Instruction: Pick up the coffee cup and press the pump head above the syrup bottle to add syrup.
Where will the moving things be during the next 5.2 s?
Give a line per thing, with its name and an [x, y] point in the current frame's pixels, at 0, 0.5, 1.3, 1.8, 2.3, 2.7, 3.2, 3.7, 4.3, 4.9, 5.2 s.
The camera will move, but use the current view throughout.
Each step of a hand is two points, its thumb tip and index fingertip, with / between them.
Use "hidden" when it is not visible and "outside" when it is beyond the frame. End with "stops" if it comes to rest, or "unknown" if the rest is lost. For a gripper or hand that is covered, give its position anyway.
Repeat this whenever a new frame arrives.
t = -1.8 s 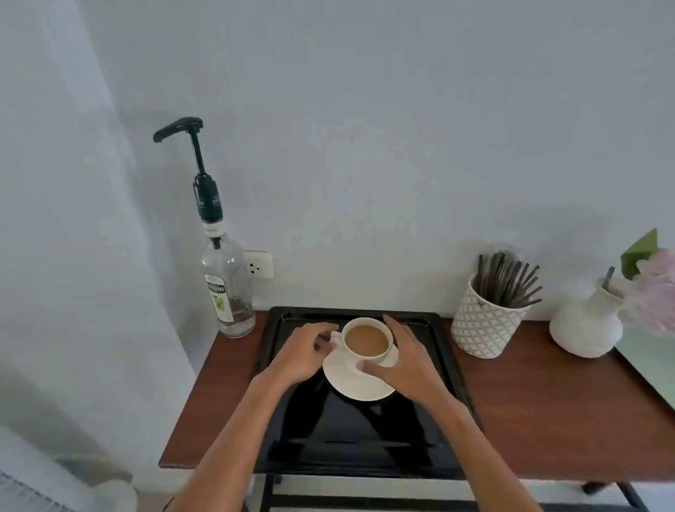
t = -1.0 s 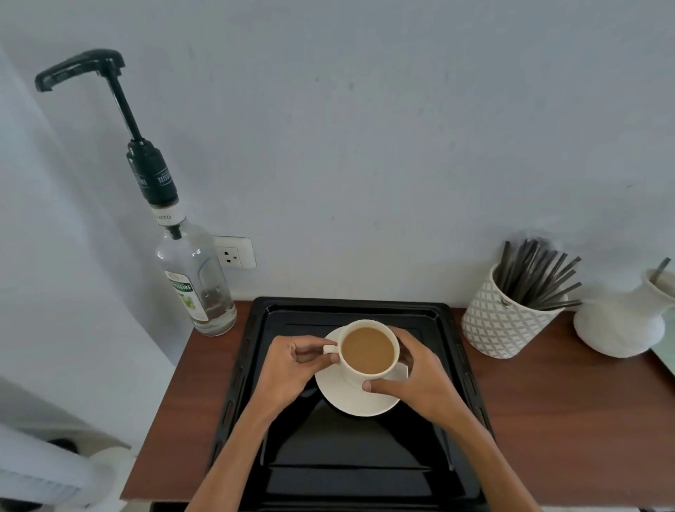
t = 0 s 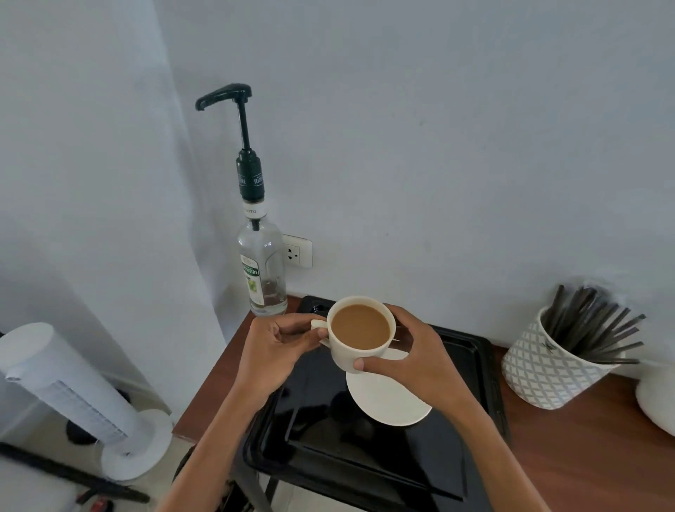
white coffee cup: [361, 335] [284, 309] [200, 234] [199, 207] [198, 187] [190, 172] [189, 160] [192, 160] [197, 156] [205, 157] [200, 155]
dark green syrup pump head: [227, 94] [227, 94] [227, 94] [232, 97] [245, 114] stops
left hand: [326, 329]/[330, 316] [249, 303]/[255, 293] [171, 226]/[172, 218] [167, 197]/[169, 189] [161, 176]/[169, 168] [157, 159]/[161, 150] [158, 148]/[159, 135] [163, 146]/[162, 132] [163, 142]/[167, 130] [165, 141]/[174, 134] [164, 141]/[169, 129]
right hand: [352, 366]/[367, 310] [279, 340]/[295, 286] [229, 207]/[243, 177] [220, 51]/[226, 80] [205, 71]/[223, 120] [200, 72]/[215, 119] [201, 72]/[212, 118] [198, 54]/[214, 114] [202, 52]/[216, 114] [206, 60]/[219, 119] [206, 60]/[221, 123]

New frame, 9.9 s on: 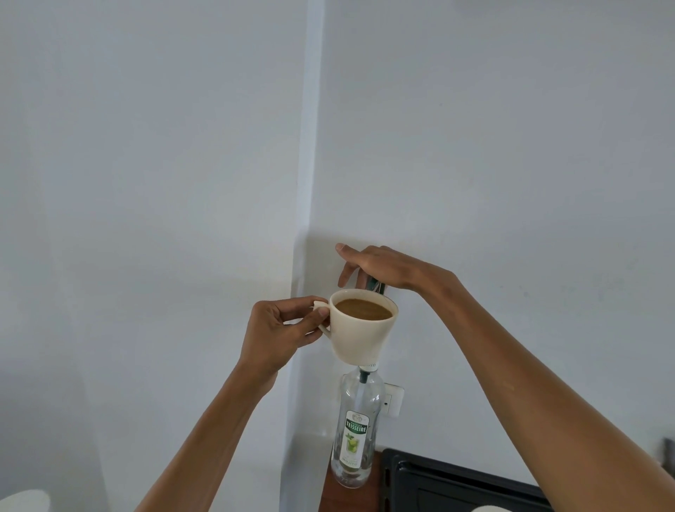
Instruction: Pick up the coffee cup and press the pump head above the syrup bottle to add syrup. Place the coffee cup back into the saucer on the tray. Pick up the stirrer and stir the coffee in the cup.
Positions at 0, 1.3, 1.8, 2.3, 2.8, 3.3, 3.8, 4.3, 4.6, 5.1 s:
white coffee cup: [362, 326] [462, 415] [535, 499] outside outside stops
left hand: [323, 310]/[328, 302] [423, 400]/[429, 389] [496, 482]/[501, 470] outside/[501, 511] outside outside outside outside outside outside
right hand: [339, 243]/[342, 288] [492, 451]/[478, 397] outside/[552, 473] outside outside outside/[586, 510] outside outside outside outside

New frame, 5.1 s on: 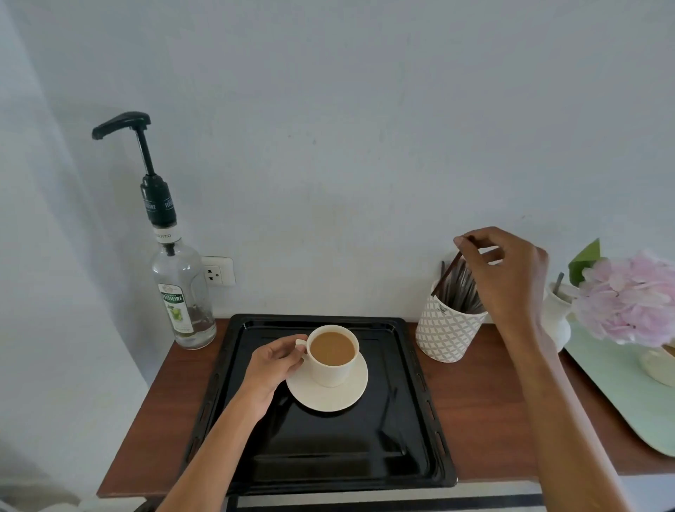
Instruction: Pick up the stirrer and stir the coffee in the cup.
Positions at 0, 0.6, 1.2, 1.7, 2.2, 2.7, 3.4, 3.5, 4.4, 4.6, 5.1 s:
thin brown stirrer: [448, 271] [354, 321] [343, 326] [357, 328] [357, 323] [355, 320] [343, 328] [338, 322] [342, 329] [350, 317] [357, 323]
right hand: [461, 237]/[461, 240] [358, 289]/[359, 293] [341, 309]/[338, 326] [358, 309]/[354, 326] [361, 305]/[357, 322] [358, 300]/[358, 319] [348, 313]/[341, 330] [344, 309]/[336, 323] [347, 313]/[340, 330] [356, 304]/[350, 320] [362, 310]/[356, 325]

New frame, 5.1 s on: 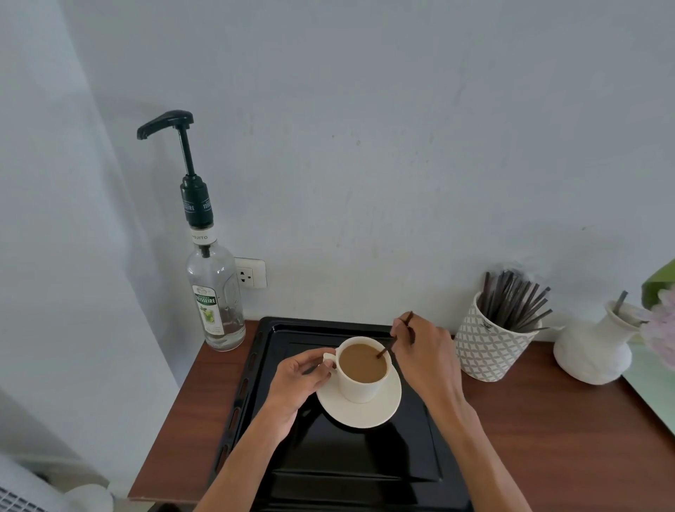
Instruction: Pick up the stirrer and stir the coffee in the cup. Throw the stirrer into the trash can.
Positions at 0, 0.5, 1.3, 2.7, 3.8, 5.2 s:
thin brown stirrer: [394, 337] [401, 344] [391, 334] [123, 415] [167, 503] hidden
left hand: [336, 361]/[339, 352] [334, 362]/[339, 353] [332, 363]/[337, 353] [29, 430]/[21, 393] [149, 430]/[119, 391] [116, 468]/[113, 426]
right hand: [400, 323]/[393, 339] [405, 327]/[399, 346] [402, 316]/[393, 328] [155, 402]/[132, 411] [174, 494]/[171, 499] [170, 502]/[186, 490]

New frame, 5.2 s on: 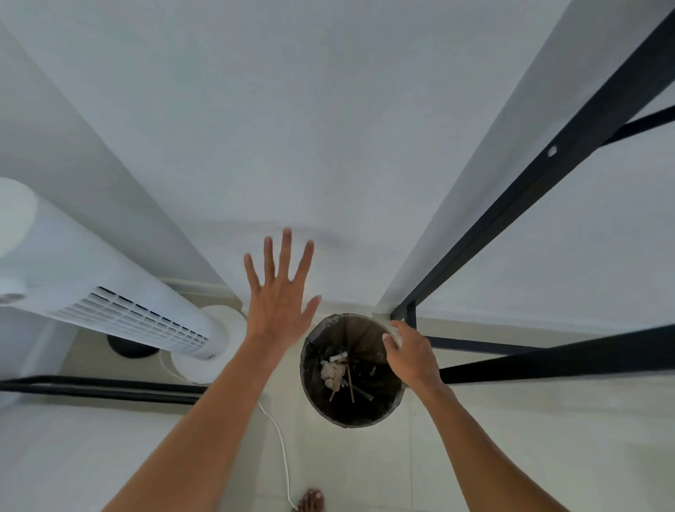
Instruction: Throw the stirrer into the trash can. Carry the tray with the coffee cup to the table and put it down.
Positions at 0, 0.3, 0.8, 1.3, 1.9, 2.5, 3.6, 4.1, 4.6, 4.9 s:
left hand: [322, 292]/[306, 238] [309, 308]/[272, 244] [357, 64]/outside unknown
right hand: [384, 333]/[390, 321] [383, 303]/[404, 284] outside unknown

